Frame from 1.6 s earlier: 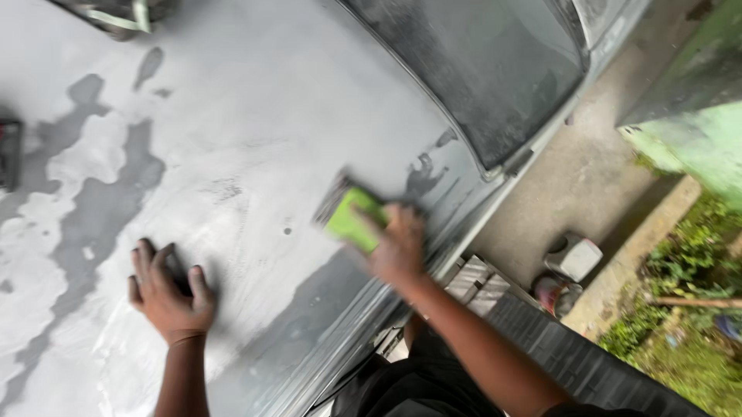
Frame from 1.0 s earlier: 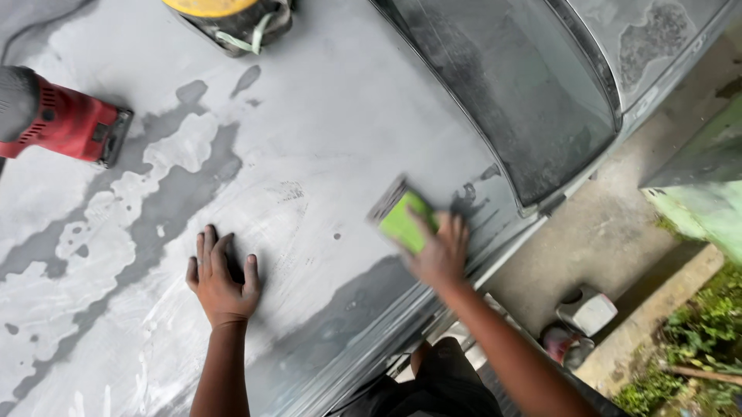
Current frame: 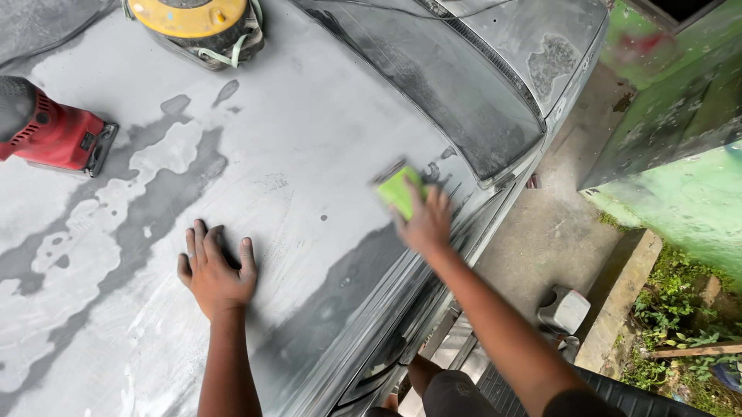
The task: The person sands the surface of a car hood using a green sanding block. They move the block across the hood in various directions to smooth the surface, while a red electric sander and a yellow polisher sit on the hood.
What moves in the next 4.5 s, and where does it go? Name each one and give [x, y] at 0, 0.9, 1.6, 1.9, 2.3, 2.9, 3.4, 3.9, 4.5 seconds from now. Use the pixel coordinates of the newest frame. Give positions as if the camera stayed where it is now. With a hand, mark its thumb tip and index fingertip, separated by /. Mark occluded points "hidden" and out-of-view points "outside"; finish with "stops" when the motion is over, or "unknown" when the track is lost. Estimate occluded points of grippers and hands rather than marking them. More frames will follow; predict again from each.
green sanding block: [402, 192] [449, 149] [410, 184] [422, 175] [375, 221] [388, 204] [362, 229] [395, 212] [467, 181]
left hand: [249, 247]/[221, 238] [255, 239]/[218, 224] [247, 241]/[215, 226] [246, 241]/[214, 226] [244, 241]/[212, 227] [241, 246]/[212, 227] [242, 246]/[210, 225] [242, 245]/[208, 227] [249, 239]/[206, 221]
right hand: [396, 213]/[408, 181] [439, 163]/[461, 138] [405, 218]/[415, 169] [420, 200]/[427, 167] [379, 257]/[372, 211] [381, 239]/[382, 193] [369, 262]/[352, 224] [393, 238]/[388, 206] [455, 201]/[459, 170]

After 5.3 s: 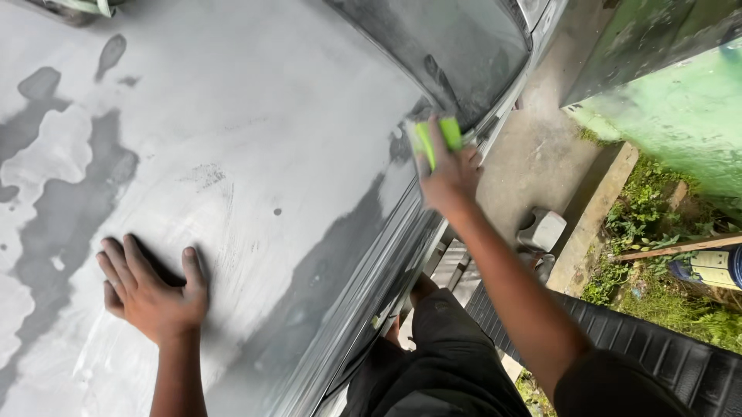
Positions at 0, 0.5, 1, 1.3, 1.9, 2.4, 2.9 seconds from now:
green sanding block: [437, 144] [420, 120] [345, 219] [380, 145] [422, 98] [440, 96] [401, 152]
left hand: [191, 257]/[126, 245] [186, 257]/[131, 247] [170, 262]/[133, 246] [178, 258]/[132, 244] [169, 262]/[128, 245] [175, 258]/[130, 245] [175, 256]/[133, 241]
right hand: [421, 157]/[435, 121] [408, 141]/[416, 105] [342, 258]/[327, 214] [376, 181]/[371, 139] [402, 144]/[423, 104] [426, 129]/[436, 91] [395, 193]/[399, 146]

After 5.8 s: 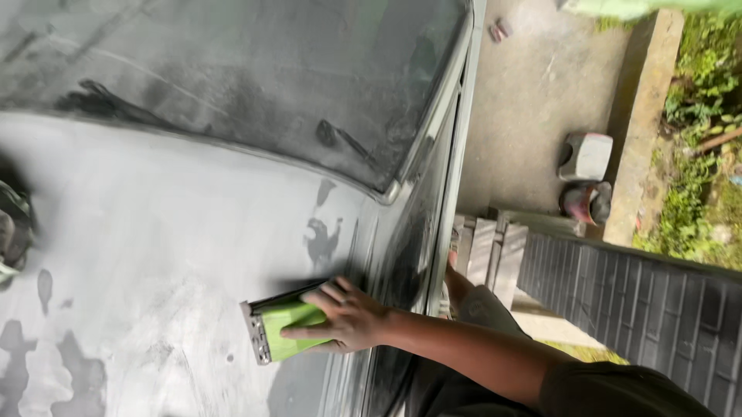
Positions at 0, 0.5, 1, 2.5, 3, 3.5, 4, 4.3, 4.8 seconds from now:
green sanding block: [293, 326] [293, 359] [294, 369] [324, 227] [310, 278] [364, 244] [347, 254] [326, 342] outside
right hand: [310, 360]/[287, 340] [309, 392]/[287, 376] [301, 406]/[288, 381] [327, 252]/[335, 220] [324, 297]/[320, 271] [390, 242]/[374, 268] [377, 255]/[364, 271] [369, 350]/[340, 364] outside

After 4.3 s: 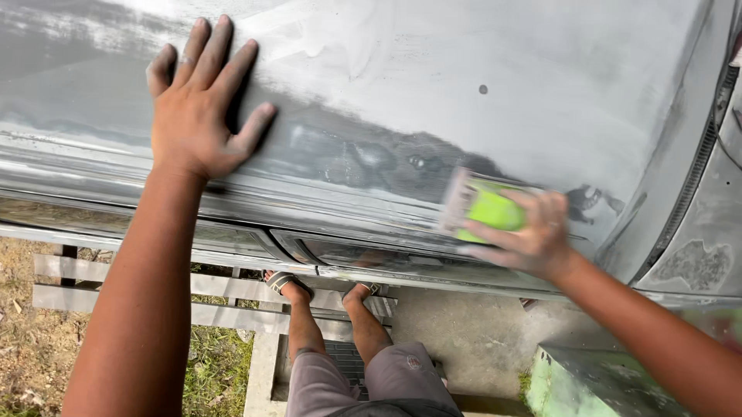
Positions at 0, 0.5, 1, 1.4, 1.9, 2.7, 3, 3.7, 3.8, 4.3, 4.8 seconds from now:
green sanding block: [493, 212] [350, 205] [380, 191] [578, 234] [483, 207] [553, 230] [373, 193] [426, 205] [432, 205] [527, 222] [542, 225]
left hand: [270, 115]/[255, 50] [309, 195]/[313, 103] [368, 238]/[408, 210] [569, 259]/[616, 271] [449, 247]/[530, 248] [555, 259]/[594, 269] [362, 231]/[395, 222] [407, 236]/[437, 240] [416, 236]/[446, 239] [510, 253]/[541, 257] [523, 257]/[576, 263]
right hand: [466, 257]/[469, 229] [369, 254]/[362, 225] [648, 271]/[653, 262] [653, 283]/[648, 266] [653, 280]/[643, 262] [636, 277]/[636, 265] [649, 279]/[643, 266] [651, 286]/[646, 268] [650, 288]/[646, 269] [654, 295]/[646, 271] [665, 292]/[647, 272]

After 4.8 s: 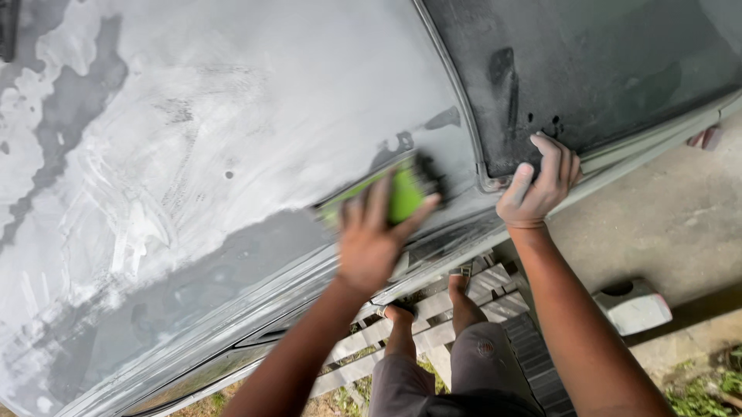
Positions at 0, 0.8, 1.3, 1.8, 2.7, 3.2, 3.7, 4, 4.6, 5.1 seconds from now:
green sanding block: [380, 199] [419, 173] [216, 296] [311, 243] [199, 314] [287, 254] [170, 331] [322, 235] [228, 291] [176, 329]
left hand: [400, 232]/[438, 205] [445, 214]/[487, 176] [248, 310]/[260, 297] [336, 271]/[355, 247] [237, 329]/[228, 319] [331, 261]/[323, 267] [213, 340]/[207, 334] [350, 249]/[369, 244] [271, 297]/[275, 293] [218, 344]/[215, 335]
right hand: [531, 171]/[532, 146] [518, 171]/[525, 149] [520, 170]/[524, 150] [427, 186]/[425, 159] [382, 181]/[383, 152] [365, 192]/[373, 156] [363, 193]/[367, 157] [375, 195]/[381, 153] [362, 203]/[368, 160] [356, 197]/[367, 154]

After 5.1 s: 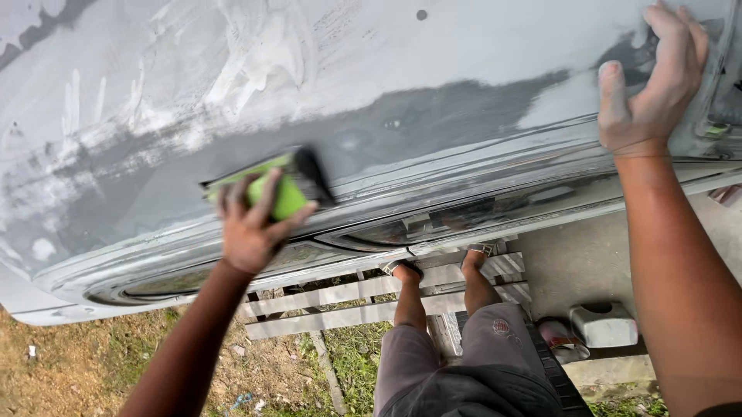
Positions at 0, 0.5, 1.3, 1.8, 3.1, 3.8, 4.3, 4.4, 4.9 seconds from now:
green sanding block: [269, 189] [361, 159] [432, 146] [374, 159] [321, 177] [328, 176] [394, 158] [387, 161] [341, 168]
left hand: [306, 223]/[315, 209] [382, 190]/[414, 182] [450, 198]/[457, 187] [196, 181]/[185, 151] [104, 199]/[97, 178] [84, 204]/[91, 183] [74, 208]/[89, 187] [80, 205]/[89, 185] [63, 209]/[84, 187]
right hand: [612, 70]/[645, 22] [667, 68]/[678, 17] [447, 190]/[441, 106] [373, 199]/[372, 143] [315, 212]/[314, 159] [316, 211]/[326, 160] [379, 193]/[394, 143] [370, 187]/[387, 148] [329, 202]/[337, 153]

